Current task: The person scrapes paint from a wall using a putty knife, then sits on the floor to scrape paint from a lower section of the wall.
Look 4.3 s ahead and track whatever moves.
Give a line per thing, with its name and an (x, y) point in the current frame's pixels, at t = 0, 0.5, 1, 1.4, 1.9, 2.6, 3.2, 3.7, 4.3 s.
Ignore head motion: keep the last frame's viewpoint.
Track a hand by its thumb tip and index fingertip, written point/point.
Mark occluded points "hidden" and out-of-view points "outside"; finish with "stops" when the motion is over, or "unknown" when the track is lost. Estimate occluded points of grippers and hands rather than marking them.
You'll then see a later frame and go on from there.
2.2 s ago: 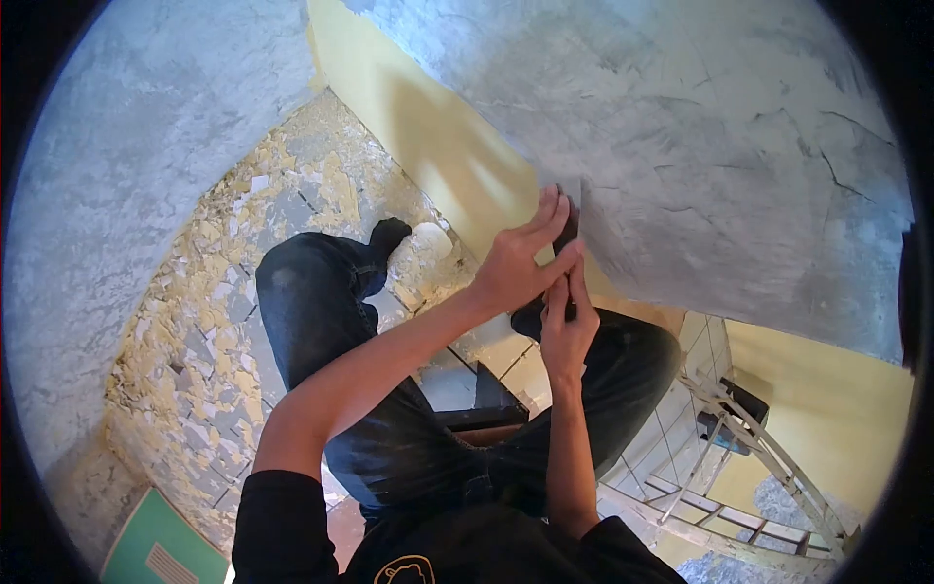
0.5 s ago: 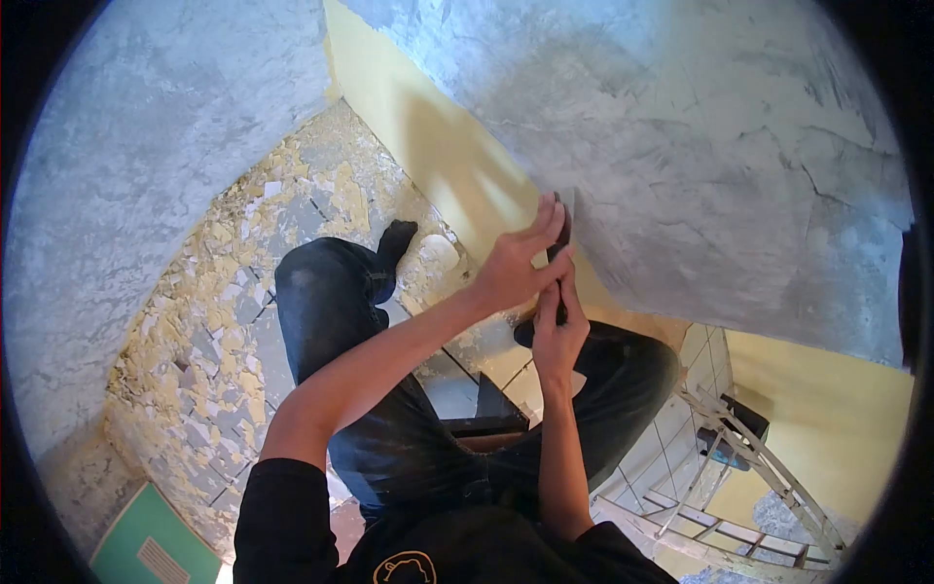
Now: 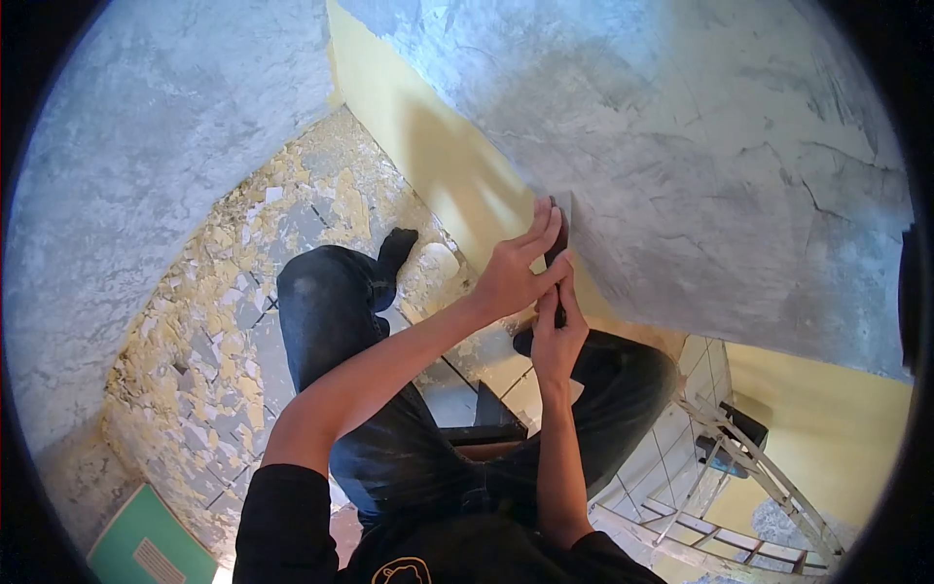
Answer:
putty knife with black and yellow handle: (559, 263) (555, 261) (559, 268) (532, 226) (537, 230) (533, 227) (531, 230) (525, 213) (521, 215)
left hand: (562, 252)/(555, 203) (557, 254)/(550, 205) (564, 258)/(558, 208) (541, 220)/(528, 174) (546, 221)/(532, 173) (543, 223)/(530, 174) (539, 218)/(525, 169) (531, 205)/(516, 157) (532, 211)/(518, 160)
right hand: (545, 282)/(557, 256) (542, 280)/(554, 256) (548, 289)/(559, 265) (528, 254)/(540, 225) (534, 258)/(546, 228) (530, 255)/(543, 227) (527, 255)/(541, 225) (519, 238)/(531, 209) (515, 247)/(529, 216)

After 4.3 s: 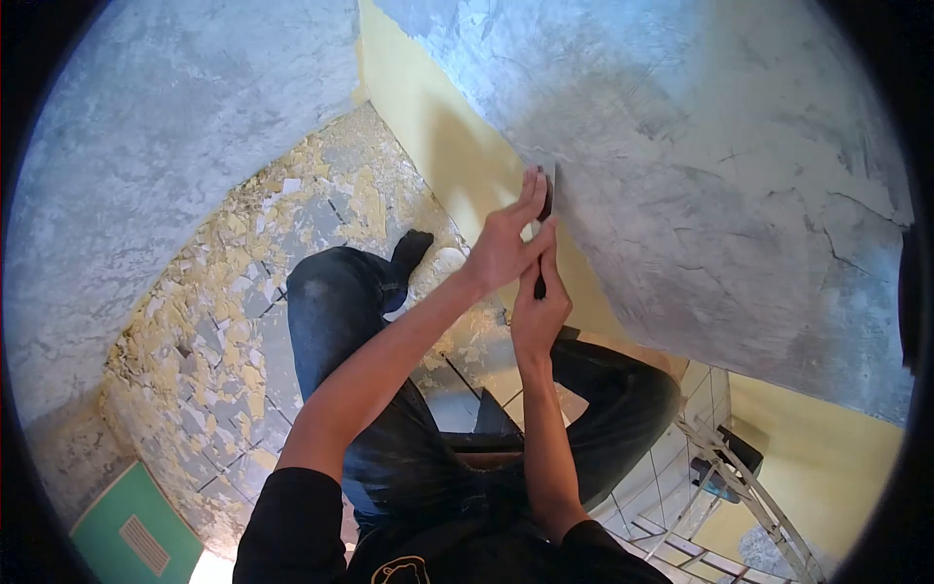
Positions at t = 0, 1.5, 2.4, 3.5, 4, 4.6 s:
putty knife with black and yellow handle: (543, 231) (540, 220) (533, 211) (604, 347) (596, 330) (619, 388)
left hand: (554, 228)/(545, 176) (550, 208)/(536, 156) (539, 196)/(523, 149) (606, 354)/(615, 298) (602, 336)/(607, 278) (608, 379)/(628, 337)
right hand: (534, 263)/(551, 232) (531, 246)/(549, 218) (520, 240)/(535, 213) (586, 367)/(602, 346) (580, 356)/(597, 337) (597, 406)/(616, 380)

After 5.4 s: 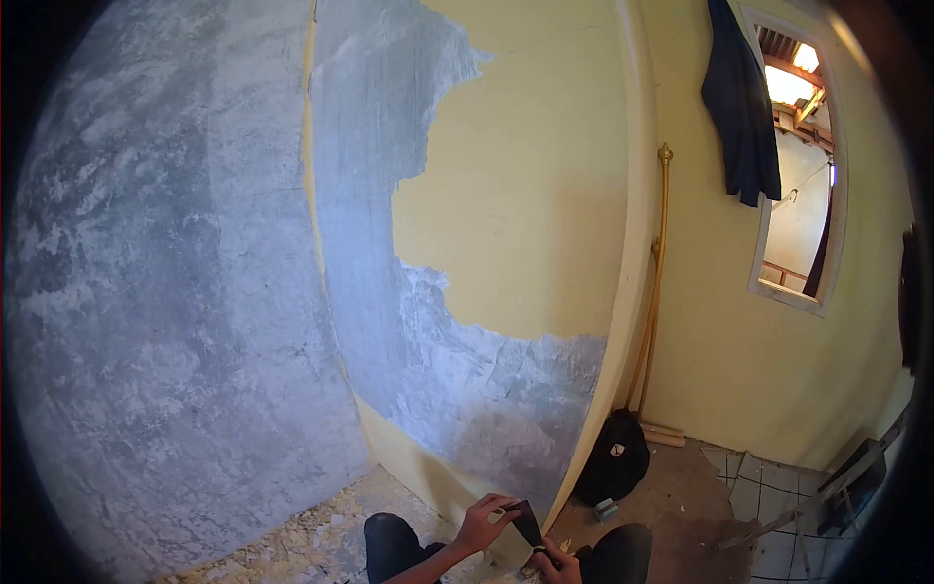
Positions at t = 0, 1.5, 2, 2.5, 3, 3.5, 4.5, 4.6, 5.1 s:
putty knife with black and yellow handle: (539, 545) (531, 517) (522, 512) (515, 507) (518, 509) (531, 515) (545, 525) (552, 528) (545, 544)
left hand: (517, 511)/(517, 498) (531, 527)/(521, 501) (521, 521)/(505, 494) (517, 516)/(503, 493) (514, 516)/(506, 493) (529, 530)/(525, 504) (530, 532)/(536, 513) (529, 532)/(536, 518) (540, 540)/(543, 529)
right hand: (535, 554)/(534, 541) (536, 537)/(539, 520) (525, 527)/(522, 507) (519, 520)/(518, 505) (516, 520)/(517, 505) (532, 525)/(535, 509) (545, 533)/(547, 515) (550, 538)/(552, 519) (554, 555)/(559, 537)

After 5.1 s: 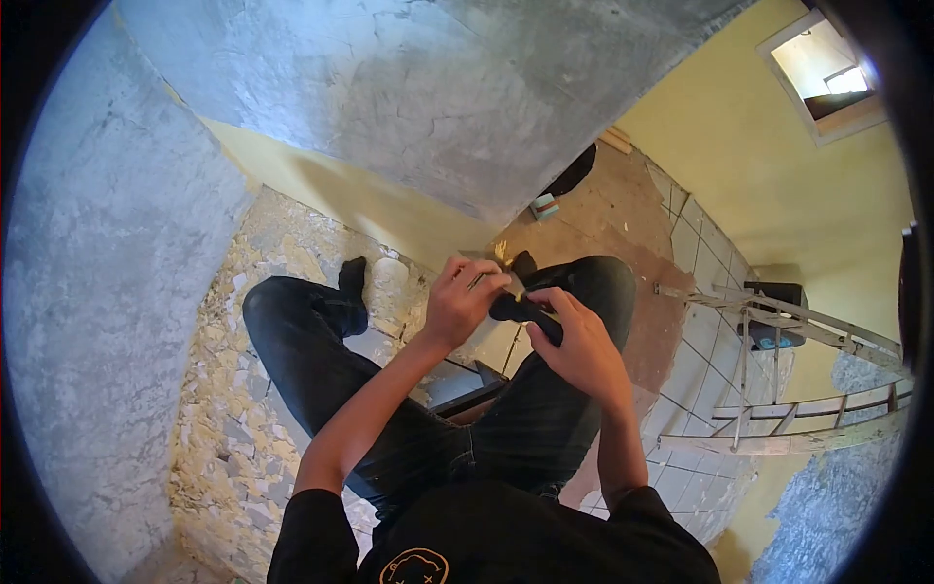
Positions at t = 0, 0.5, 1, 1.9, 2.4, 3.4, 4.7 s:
putty knife with black and yellow handle: (514, 302) (518, 269) (534, 228) (519, 246) (519, 247) (505, 269) (487, 284)
left hand: (500, 287)/(507, 272) (507, 247)/(509, 234) (452, 218)/(439, 215) (440, 221)/(433, 214) (437, 223)/(430, 215) (462, 279)/(466, 256) (444, 277)/(445, 266)
right hand: (533, 327)/(539, 294) (529, 270)/(537, 285) (558, 206)/(549, 248) (535, 233)/(524, 262) (529, 251)/(520, 274) (595, 236)/(571, 264) outside

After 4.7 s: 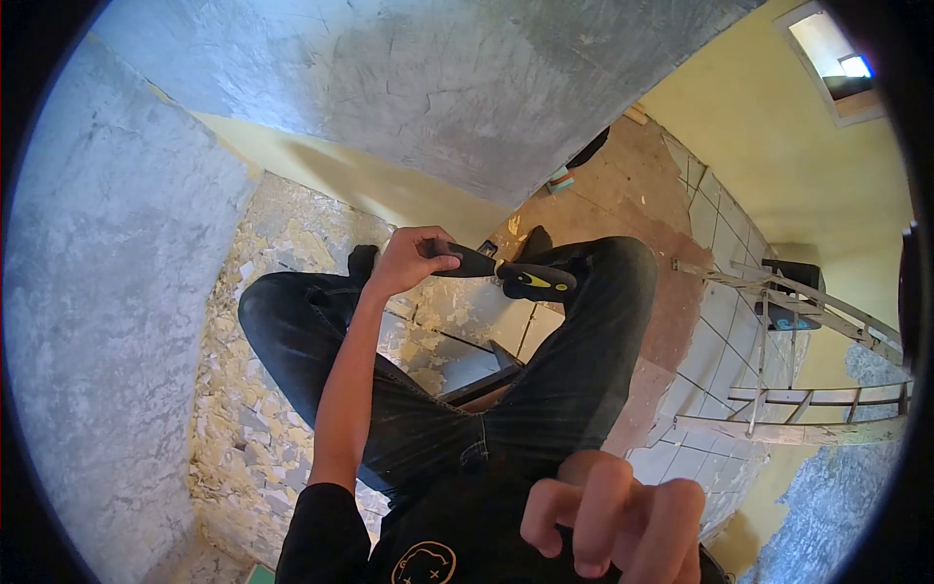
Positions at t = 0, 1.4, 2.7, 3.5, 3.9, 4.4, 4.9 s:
putty knife with black and yellow handle: (499, 269) (536, 285) (552, 243) (544, 245) (535, 242) (529, 241) (527, 248)
left hand: (453, 262)/(454, 250) (505, 270)/(490, 236) (538, 289)/(539, 237) (536, 292)/(547, 242) (533, 299)/(549, 260) (529, 310)/(546, 289) (485, 268)/(486, 260)
right hand: outside (538, 307)/(541, 275) (567, 233)/(565, 260) (565, 217)/(561, 249) (543, 230)/(539, 253) (537, 216)/(533, 243) (533, 240)/(531, 254)

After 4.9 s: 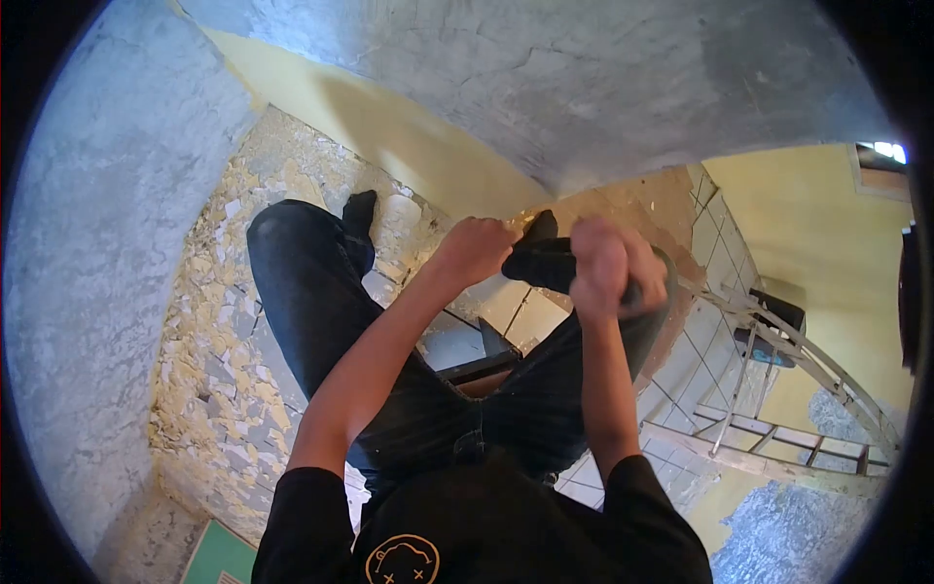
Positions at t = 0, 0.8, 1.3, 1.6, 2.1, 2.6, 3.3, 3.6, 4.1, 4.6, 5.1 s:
putty knife with black and yellow handle: (594, 248) (611, 243) (616, 249) (594, 245) (601, 254) (593, 251) (580, 247) (584, 253) (591, 260) (595, 253) (577, 249)
left hand: (506, 248)/(506, 239) (500, 248)/(504, 239) (503, 248)/(506, 240) (501, 247)/(508, 237) (507, 225)/(511, 212) (517, 176)/(497, 185) (510, 172)/(491, 185) stops
right hand: (608, 243)/(592, 254) (642, 246)/(614, 262) (651, 251)/(624, 270) (616, 249)/(600, 270) (614, 257)/(600, 280) (584, 271)/(586, 297) (585, 257)/(586, 284) (575, 262)/(578, 293) (576, 274)/(580, 299) (591, 272)/(591, 301) (580, 273)/(581, 300)

